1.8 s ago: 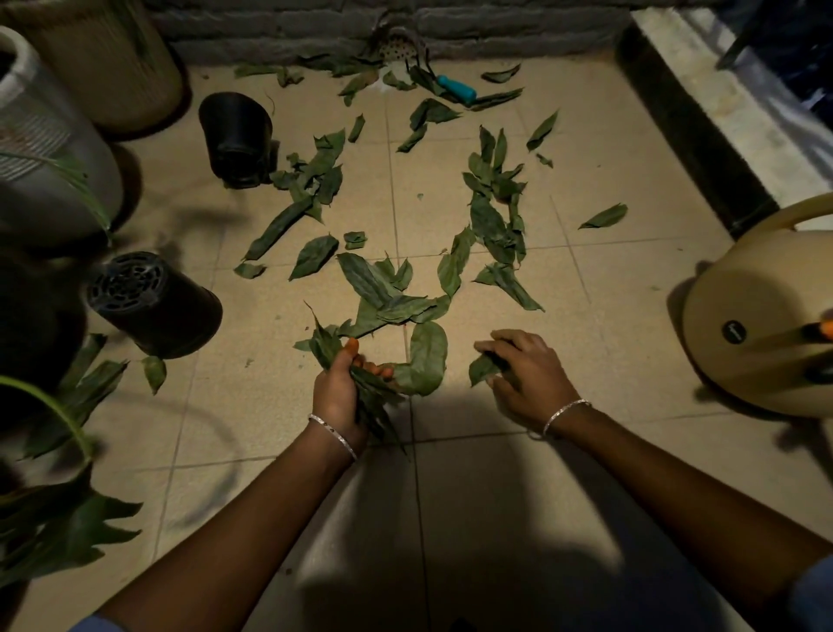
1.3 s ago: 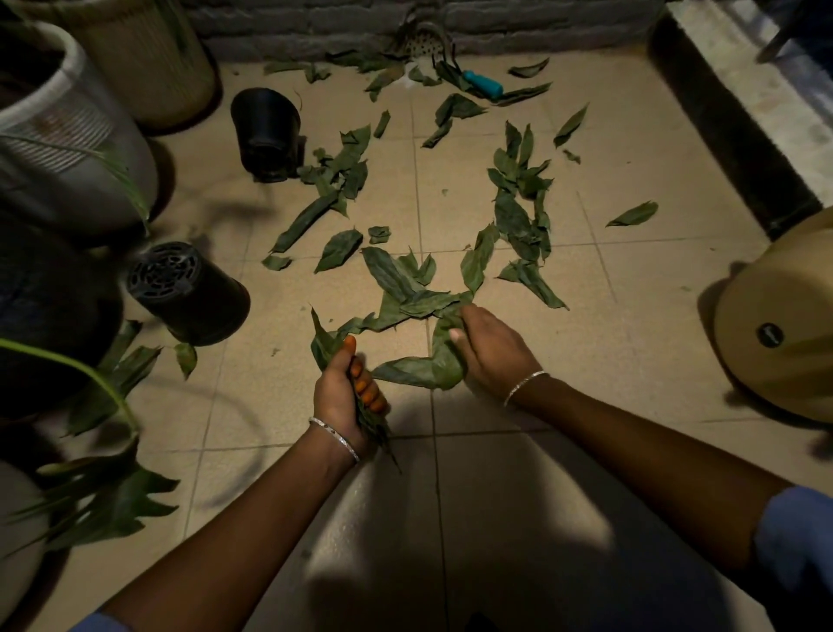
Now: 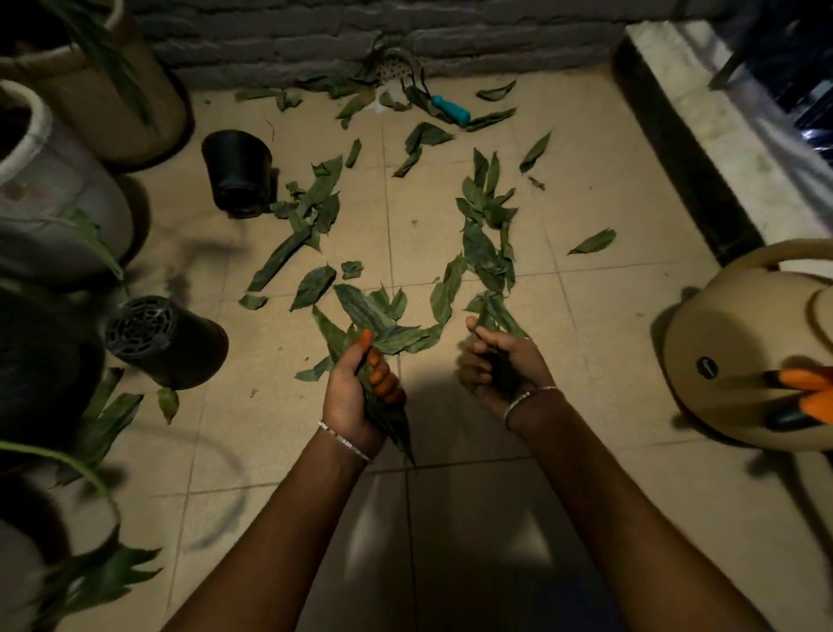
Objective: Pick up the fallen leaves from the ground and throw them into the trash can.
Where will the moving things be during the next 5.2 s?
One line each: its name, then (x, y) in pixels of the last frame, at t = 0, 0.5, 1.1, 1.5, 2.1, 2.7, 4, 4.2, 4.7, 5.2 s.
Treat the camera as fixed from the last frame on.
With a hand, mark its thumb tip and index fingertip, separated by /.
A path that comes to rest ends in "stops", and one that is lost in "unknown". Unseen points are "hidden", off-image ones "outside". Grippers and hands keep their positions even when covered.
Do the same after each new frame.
bunch of green leaves: (370, 387) (395, 363) hidden hidden hidden hidden hidden hidden hidden hidden
left hand: (374, 333)/(373, 366) outside/(378, 27) unknown
right hand: (476, 332)/(468, 328) outside unknown

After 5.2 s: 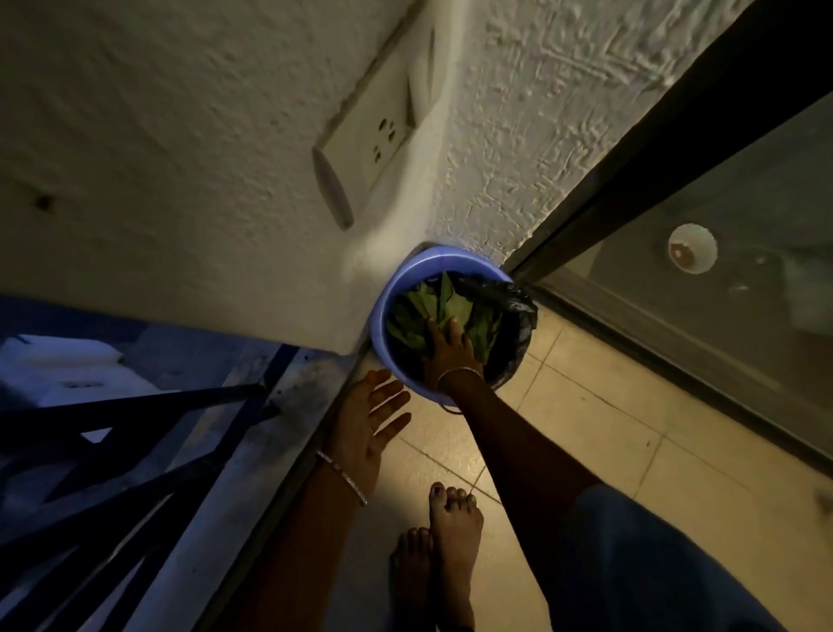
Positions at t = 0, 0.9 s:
small bunch of green leaves: (453, 313) (653, 442)
left hand: (369, 379)/(391, 374) (657, 588)/(708, 571)
right hand: (417, 360)/(430, 318) outside

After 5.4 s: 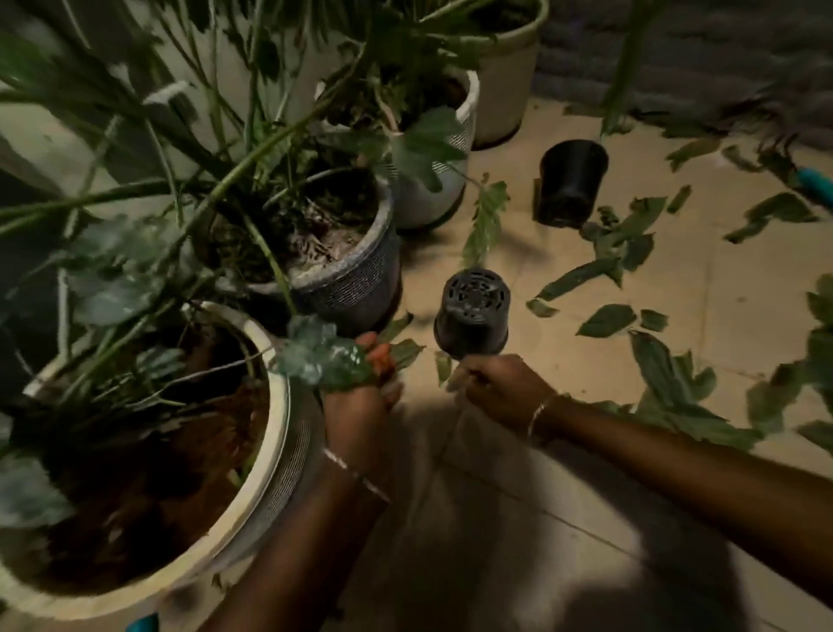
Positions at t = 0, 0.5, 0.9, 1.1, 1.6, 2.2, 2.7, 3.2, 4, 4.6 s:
bunch of green leaves: (397, 354) (375, 368) (390, 394) (414, 380) (411, 433) (481, 450) (601, 467) (583, 467) (583, 497) (558, 486)
bunch of long green leaves: (677, 397) (677, 397) (677, 397) (677, 397) (677, 397) (677, 397) (677, 397) (691, 414) (708, 442) (679, 417)
left hand: (368, 357)/(373, 342) (349, 384)/(366, 369) (385, 399)/(397, 398) (424, 390)/(431, 400) (404, 397)/(421, 392) (503, 382)/(508, 398) (629, 421)/(635, 465) (603, 410)/(607, 446) (612, 453)/(610, 473) (587, 444)/(589, 466)
right hand: (466, 382)/(459, 388) (393, 368)/(388, 315) (413, 400)/(415, 391) (438, 400)/(438, 391) (463, 392)/(441, 358) (526, 420)/(545, 405) (629, 474)/(635, 473) (736, 449)/(736, 413) (736, 482)/(718, 465) (660, 451)/(662, 452)

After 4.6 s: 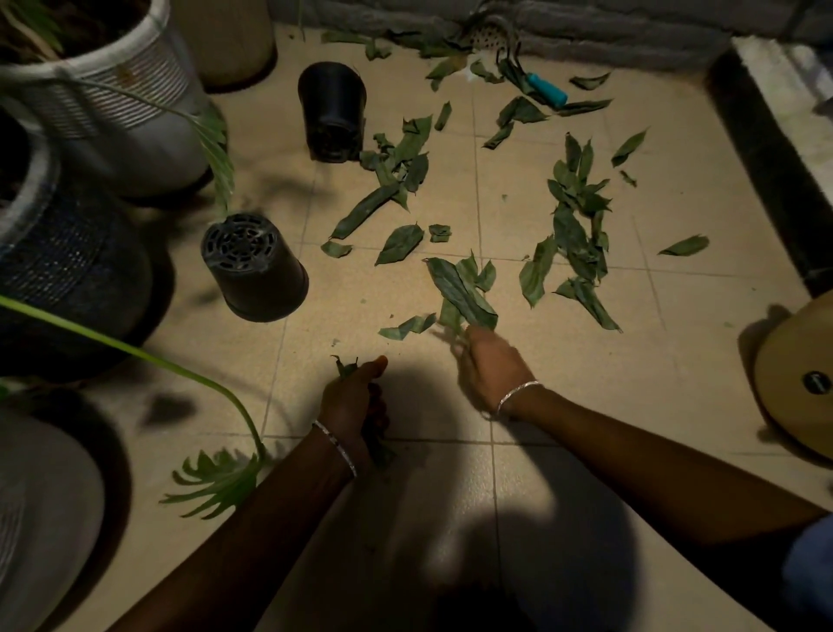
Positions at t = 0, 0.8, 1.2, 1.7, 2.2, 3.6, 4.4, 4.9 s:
bunch of green leaves: (368, 410) (360, 407) (380, 396) (411, 369) hidden hidden hidden hidden
bunch of long green leaves: (469, 310) (461, 291) (509, 311) (558, 271) hidden hidden hidden hidden
left hand: (385, 362)/(390, 381) (374, 356)/(373, 378) (395, 341)/(396, 358) (414, 245)/(422, 261) unknown
right hand: (457, 345)/(461, 345) (460, 309)/(473, 297) (495, 298)/(487, 322) (540, 239)/(537, 238) unknown

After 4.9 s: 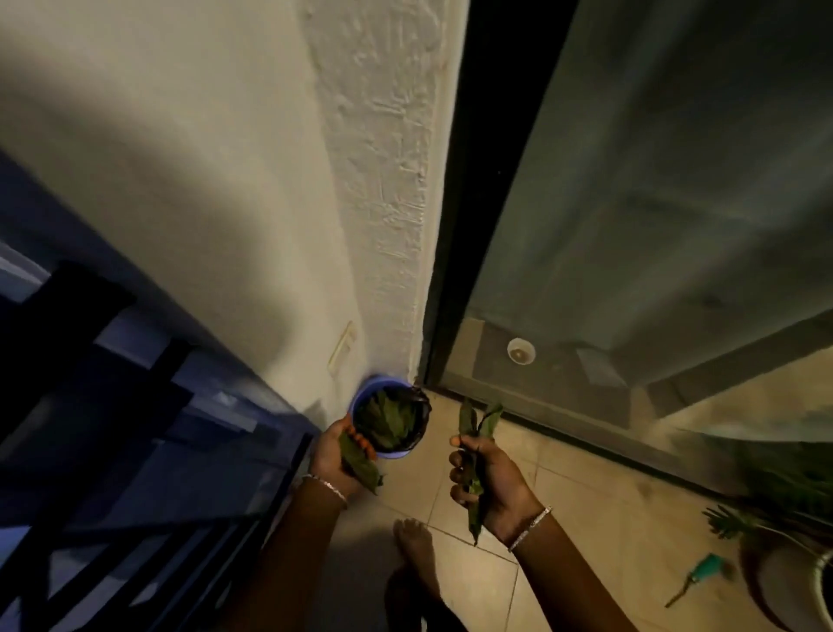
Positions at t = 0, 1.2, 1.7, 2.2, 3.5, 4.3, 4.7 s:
bunch of green leaves: (359, 460) (378, 418) (378, 418) (378, 418) hidden hidden hidden
bunch of long green leaves: (475, 459) (389, 414) (389, 414) (389, 414) hidden hidden hidden
left hand: (354, 418)/(365, 427) (338, 429)/(354, 428) (409, 436)/(426, 430) (761, 505)/(801, 523) unknown
right hand: (459, 443)/(452, 447) (410, 417)/(405, 414) (523, 445)/(506, 437) outside unknown

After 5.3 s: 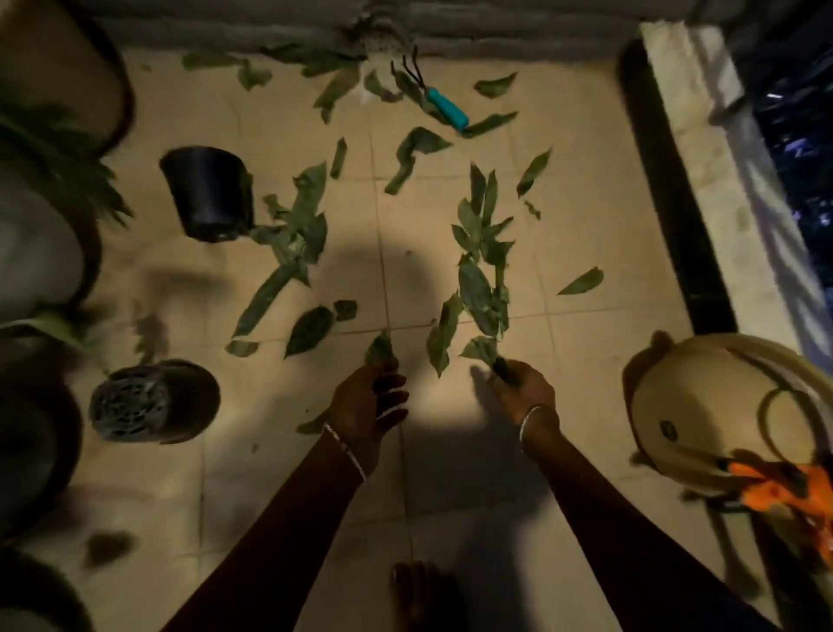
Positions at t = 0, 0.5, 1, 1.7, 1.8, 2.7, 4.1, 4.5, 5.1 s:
handful of green leaves: (380, 352) (430, 339) (440, 345) (405, 350) (394, 343) (369, 347) (350, 327) (355, 332) (392, 291)
handful of green leaves: (479, 302) (479, 302) (479, 302) (482, 295) (480, 287) (481, 308) (413, 337) (440, 328) (630, 267)
left hand: (384, 367)/(400, 369) (423, 313)/(439, 320) (459, 319)/(482, 337) (408, 317)/(420, 328) (401, 313)/(410, 327) (355, 293)/(363, 306) (361, 327)/(369, 323) (358, 306)/(367, 309) (381, 188)/(405, 183)
right hand: (484, 367)/(490, 366) (476, 360)/(480, 356) (445, 340)/(446, 334) (471, 294)/(509, 270) (463, 297)/(503, 270) (470, 305)/(477, 309) (410, 346)/(424, 330) (434, 323)/(437, 323) (605, 244)/(603, 227)

